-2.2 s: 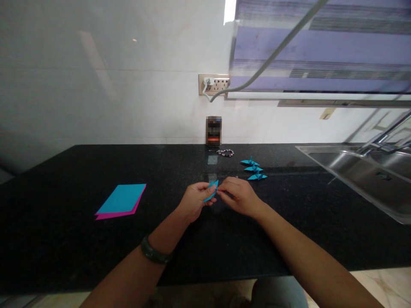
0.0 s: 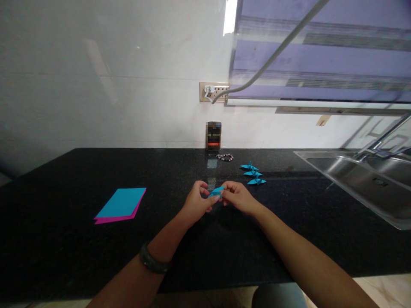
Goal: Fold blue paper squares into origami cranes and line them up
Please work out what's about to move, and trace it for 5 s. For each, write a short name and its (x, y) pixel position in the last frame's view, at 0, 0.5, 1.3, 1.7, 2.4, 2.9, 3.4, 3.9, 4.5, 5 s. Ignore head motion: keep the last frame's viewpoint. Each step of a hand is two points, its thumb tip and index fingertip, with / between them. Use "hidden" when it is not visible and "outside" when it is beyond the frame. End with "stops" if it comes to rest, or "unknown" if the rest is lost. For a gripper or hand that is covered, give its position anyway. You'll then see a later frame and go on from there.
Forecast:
left hand: (219, 196)/(210, 187) (218, 200)/(214, 206) (215, 193)/(212, 200) (215, 194)/(214, 199) (215, 194)/(214, 200) (213, 189)/(213, 196) (212, 189)/(213, 196) (208, 184)/(205, 194) (201, 179)/(211, 193) (213, 186)/(210, 198)
right hand: (219, 193)/(220, 195) (223, 202)/(221, 203) (220, 191)/(220, 199) (220, 191)/(220, 198) (221, 192)/(220, 198) (222, 186)/(222, 196) (222, 187)/(223, 196) (228, 180)/(228, 194) (228, 181)/(228, 194) (222, 188)/(223, 190)

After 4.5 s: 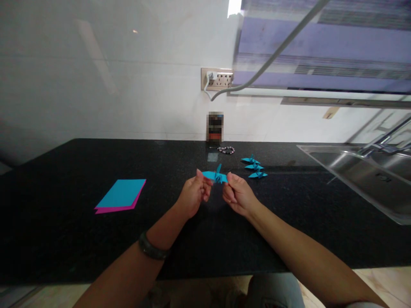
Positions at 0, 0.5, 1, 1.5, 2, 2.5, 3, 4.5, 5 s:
blue origami crane: (218, 177) (215, 189) (215, 189) (214, 182) (213, 179) (215, 177) (212, 174) (217, 188) (233, 160)
left hand: (201, 171)/(210, 185) (213, 178)/(209, 190) (212, 177)/(208, 189) (207, 173)/(206, 184) (204, 173)/(202, 184) (208, 176)/(205, 183) (205, 176)/(206, 184) (200, 174)/(201, 182) (204, 176)/(204, 183)
right hand: (229, 173)/(228, 187) (222, 180)/(223, 182) (218, 182)/(219, 180) (219, 184)/(219, 189) (224, 175)/(226, 186) (228, 171)/(231, 181) (222, 178)/(224, 179) (225, 182)/(227, 184) (241, 156)/(243, 160)

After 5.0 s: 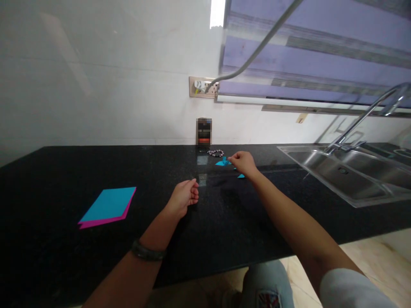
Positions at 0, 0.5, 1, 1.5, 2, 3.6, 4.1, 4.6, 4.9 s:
blue paper square: (109, 204) (109, 204) (109, 204) (109, 204) (109, 204) (109, 204) (109, 204) (118, 204) (123, 203)
left hand: (197, 180)/(198, 187) (197, 180)/(197, 186) (198, 182)/(199, 187) (197, 180)/(197, 185) (198, 187)/(197, 190) (117, 217)/(111, 208) (123, 212)/(122, 203) unknown
right hand: (230, 159)/(232, 162) (227, 158)/(229, 158) (227, 160)/(230, 159) (208, 172)/(213, 177) (197, 191)/(202, 195) stops

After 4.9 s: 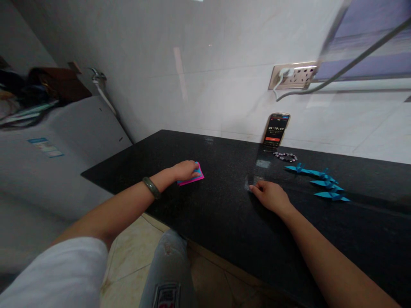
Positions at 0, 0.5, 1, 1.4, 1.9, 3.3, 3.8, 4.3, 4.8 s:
blue paper square: (194, 173) (194, 172) (189, 172) (189, 172) (188, 173) (285, 167) (264, 179) (270, 175) (276, 177)
left hand: (200, 176)/(197, 173) (199, 177)/(203, 169) (195, 171)/(193, 162) (195, 171)/(192, 162) (193, 166)/(190, 165) (253, 160)/(258, 172) (255, 170)/(261, 171) (258, 171)/(268, 175) (274, 192)/(272, 176)
right hand: (252, 187)/(257, 195) (251, 187)/(257, 195) (251, 186)/(257, 195) (251, 187)/(257, 195) (251, 187)/(257, 195) (292, 179)/(288, 172) (271, 203)/(260, 192) (276, 190)/(282, 179) (280, 189)/(287, 178)

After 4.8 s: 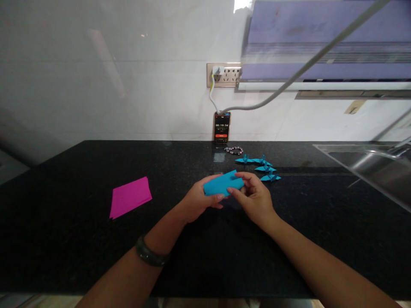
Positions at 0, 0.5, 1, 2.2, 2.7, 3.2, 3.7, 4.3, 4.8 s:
blue paper square: (222, 184) (224, 187) (225, 188) (225, 189) (225, 189) (226, 189) stops
left hand: (226, 196)/(223, 177) (223, 191)/(225, 186) (223, 192)/(226, 188) (224, 191)/(226, 192) (224, 192)/(226, 192) (225, 192)/(226, 193) (223, 189)/(224, 187) (222, 190)/(224, 187) (224, 192)/(224, 182)
right hand: (231, 190)/(235, 176) (235, 184)/(234, 181) (234, 184)/(237, 190) (236, 182)/(237, 190) (236, 182)/(238, 191) (236, 182)/(238, 191) (232, 186)/(235, 195) (232, 187)/(235, 195) (236, 182)/(235, 189)

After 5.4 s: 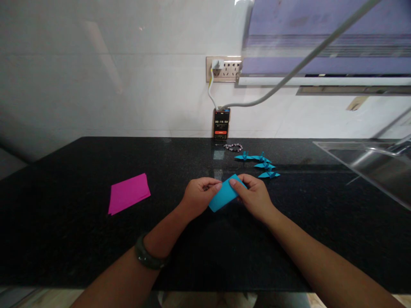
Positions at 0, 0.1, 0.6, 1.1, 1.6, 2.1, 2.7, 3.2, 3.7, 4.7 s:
blue paper square: (224, 193) (224, 193) (225, 190) (225, 196) (226, 191) (223, 188) (225, 184) (221, 191) (223, 196) (221, 197)
left hand: (222, 187)/(223, 186) (222, 187)/(222, 188) (222, 188)/(225, 181) (223, 191)/(222, 194) (222, 187)/(222, 189) (219, 183)/(219, 186) (220, 183)/(219, 186) (222, 189)/(223, 181) (221, 192)/(222, 193) (221, 193)/(221, 194)
right hand: (232, 181)/(231, 187) (232, 182)/(231, 188) (234, 178)/(233, 185) (230, 184)/(231, 190) (226, 188)/(227, 187) (226, 189)/(226, 190) (234, 180)/(232, 182) (230, 191)/(227, 192) (227, 193)/(225, 194) (227, 194)/(225, 194)

